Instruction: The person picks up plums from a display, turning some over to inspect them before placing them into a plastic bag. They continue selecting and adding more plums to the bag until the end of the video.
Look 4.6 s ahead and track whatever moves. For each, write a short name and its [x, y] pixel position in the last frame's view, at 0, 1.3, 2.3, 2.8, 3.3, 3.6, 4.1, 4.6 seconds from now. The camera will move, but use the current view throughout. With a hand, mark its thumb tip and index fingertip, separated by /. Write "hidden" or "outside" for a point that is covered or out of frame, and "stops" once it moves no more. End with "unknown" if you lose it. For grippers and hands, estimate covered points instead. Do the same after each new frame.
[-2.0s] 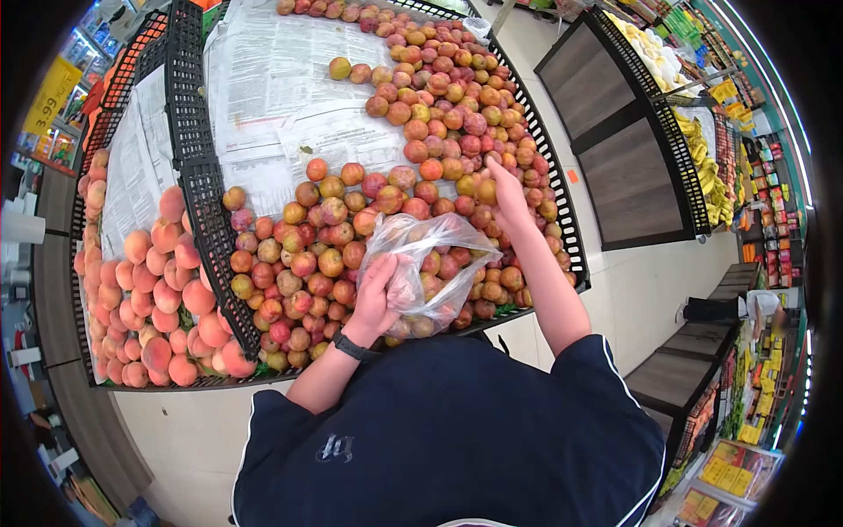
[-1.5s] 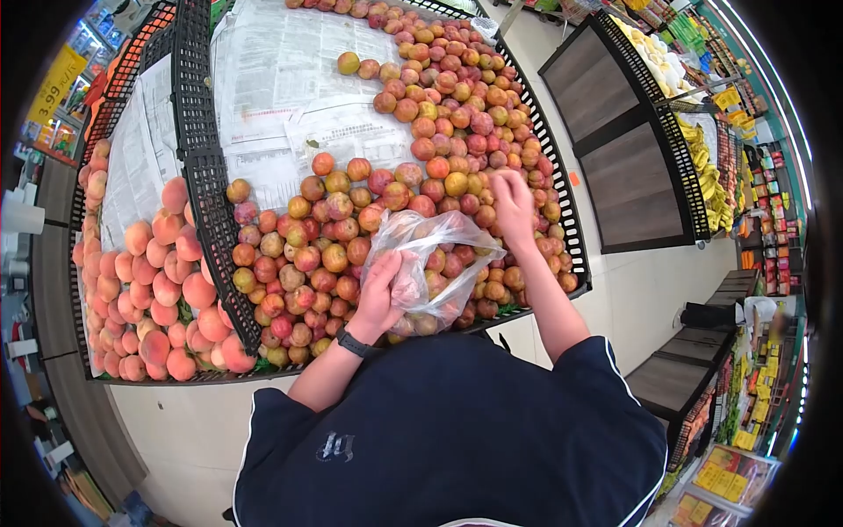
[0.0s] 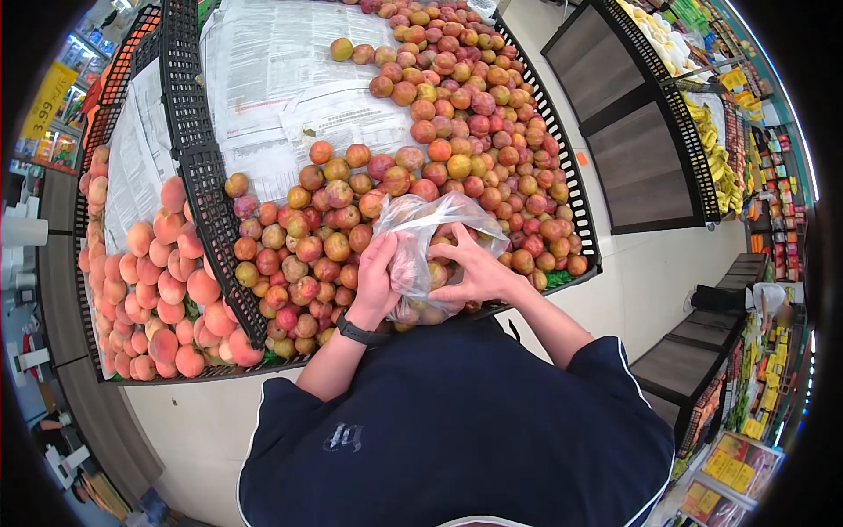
left hand: [388, 234]/[407, 235] [387, 234]/[406, 235] [389, 235]/[408, 237] [392, 238]/[412, 240] [396, 239]/[416, 241] stops
right hand: [436, 300]/[431, 257] [375, 141]/[365, 113] [471, 250]/[464, 232] [458, 235]/[471, 206] [453, 230]/[469, 205] [459, 231]/[470, 211] [452, 235]/[478, 213] [448, 227]/[474, 205]

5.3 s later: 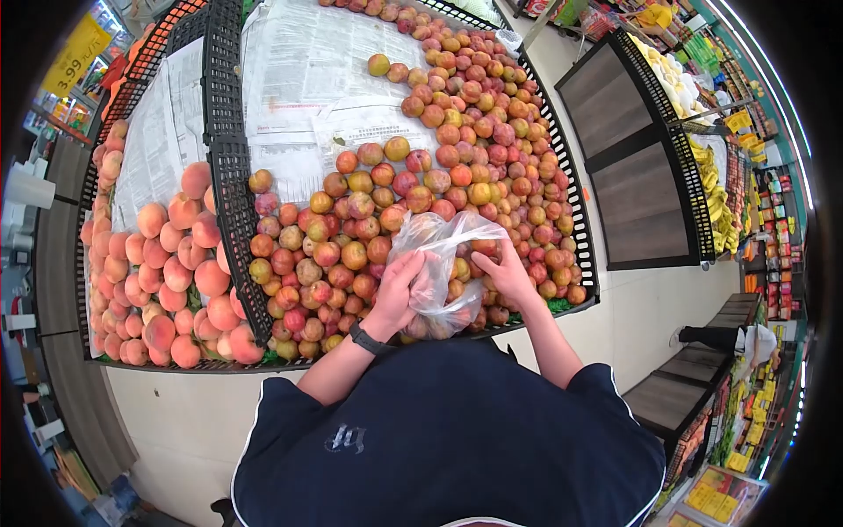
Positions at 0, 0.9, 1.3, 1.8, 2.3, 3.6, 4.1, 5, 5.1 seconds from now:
reddish-brown plum: hidden [415, 95] [411, 104] [434, 142] [424, 136] hidden hidden hidden hidden
left hand: [417, 253]/[435, 259] [409, 252]/[428, 256] [413, 252]/[430, 256] [412, 252]/[429, 256] [410, 253]/[428, 258] [404, 255]/[425, 260] stops
right hand: [474, 255]/[487, 228] [409, 132]/[410, 104] [398, 113]/[408, 99] [434, 156]/[443, 127] [422, 151]/[431, 122] [464, 237]/[479, 219] [435, 262]/[454, 233] [445, 268]/[465, 225] [446, 270]/[467, 226]

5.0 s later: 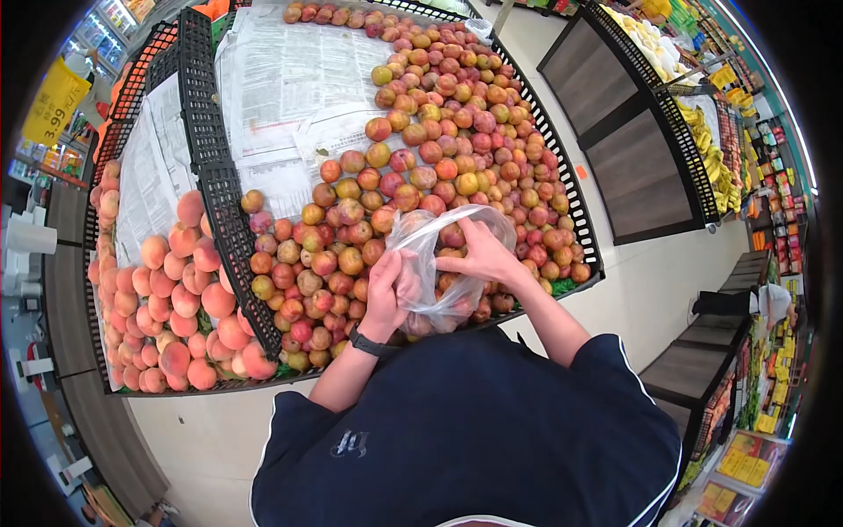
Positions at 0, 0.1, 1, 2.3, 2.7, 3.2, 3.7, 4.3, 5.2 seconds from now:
orange-red plum: hidden hidden hidden [451, 282] [452, 274] [560, 259] [482, 219] hidden hidden
left hand: [391, 253]/[412, 256] [390, 254]/[412, 256] [383, 250]/[404, 252] [389, 254]/[405, 265] [389, 256]/[403, 267] [360, 282]/[373, 284] [341, 281]/[358, 270] [378, 261]/[392, 271] [385, 269]/[398, 281]
right hand: [439, 262]/[455, 217] [440, 264]/[457, 218] [454, 264]/[455, 233] [457, 298]/[449, 267] [450, 290]/[450, 262] [544, 283]/[538, 247] [478, 230]/[491, 204] [533, 223]/[535, 213] [439, 325]/[426, 309]

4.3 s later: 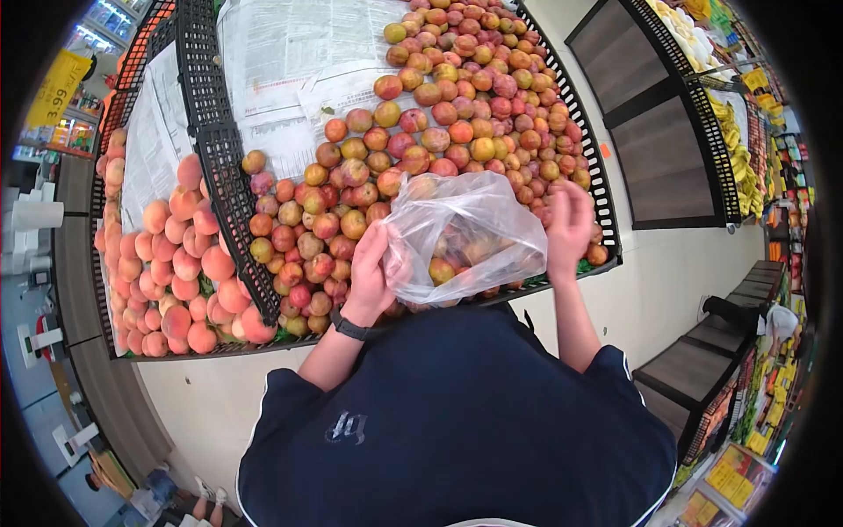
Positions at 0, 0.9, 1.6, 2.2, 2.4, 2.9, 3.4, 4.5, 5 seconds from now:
clear plastic bag: [461, 240] [457, 246] [457, 248] [456, 248] [455, 247] [453, 244] [450, 251] [452, 250] [437, 246]
handful of plums: hidden [439, 266] [446, 283] [441, 289] [447, 284] [497, 289] [525, 185] hidden hidden
left hand: [378, 227]/[393, 238] [386, 236]/[400, 250] [387, 232]/[401, 243] [386, 231]/[397, 243] [385, 230]/[397, 242] [396, 227]/[407, 234] [366, 230]/[378, 233] stops
right hand: [551, 197]/[554, 186] [442, 298]/[430, 280] [439, 306]/[437, 270] [432, 307]/[425, 274] [432, 304]/[428, 273] [507, 298]/[483, 252] [518, 194]/[529, 167] [426, 277]/[407, 252] [409, 254]/[405, 222]

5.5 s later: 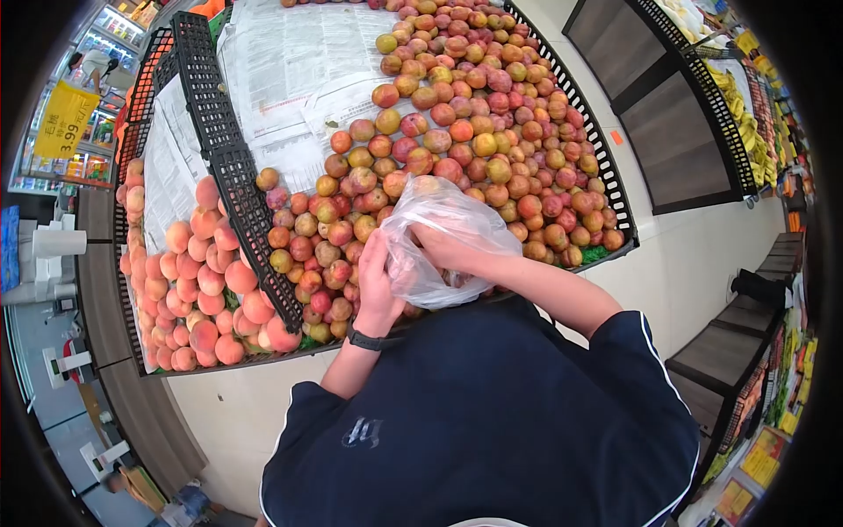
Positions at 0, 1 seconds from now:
right hand: [412, 246]/[412, 230] [536, 200]/[536, 164]

